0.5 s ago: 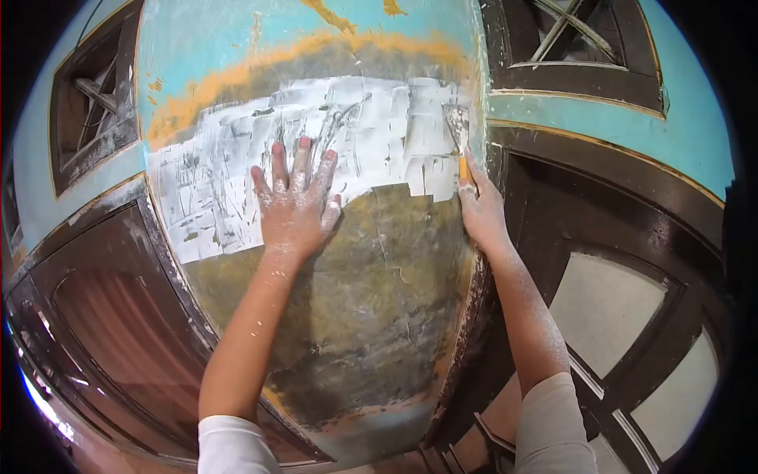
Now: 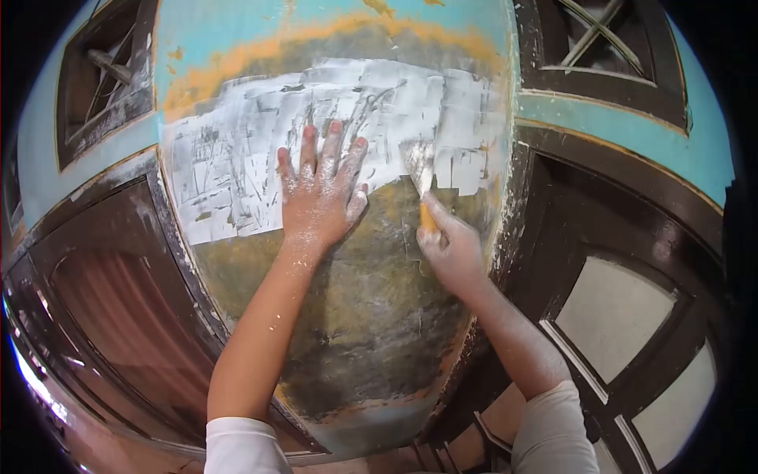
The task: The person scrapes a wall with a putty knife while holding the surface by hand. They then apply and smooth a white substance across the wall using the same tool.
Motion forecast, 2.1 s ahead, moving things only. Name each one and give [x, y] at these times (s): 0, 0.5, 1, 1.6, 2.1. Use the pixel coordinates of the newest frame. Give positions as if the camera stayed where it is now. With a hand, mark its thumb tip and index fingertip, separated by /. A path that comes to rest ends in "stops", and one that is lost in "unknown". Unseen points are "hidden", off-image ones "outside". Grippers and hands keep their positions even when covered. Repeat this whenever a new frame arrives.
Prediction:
putty knife with yellow handle: [422, 180] [428, 137] [437, 125] [372, 261] [354, 258]
right hand: [423, 229]/[429, 189] [426, 185]/[434, 151] [434, 173]/[442, 141] [380, 311]/[376, 275] [361, 310]/[356, 273]

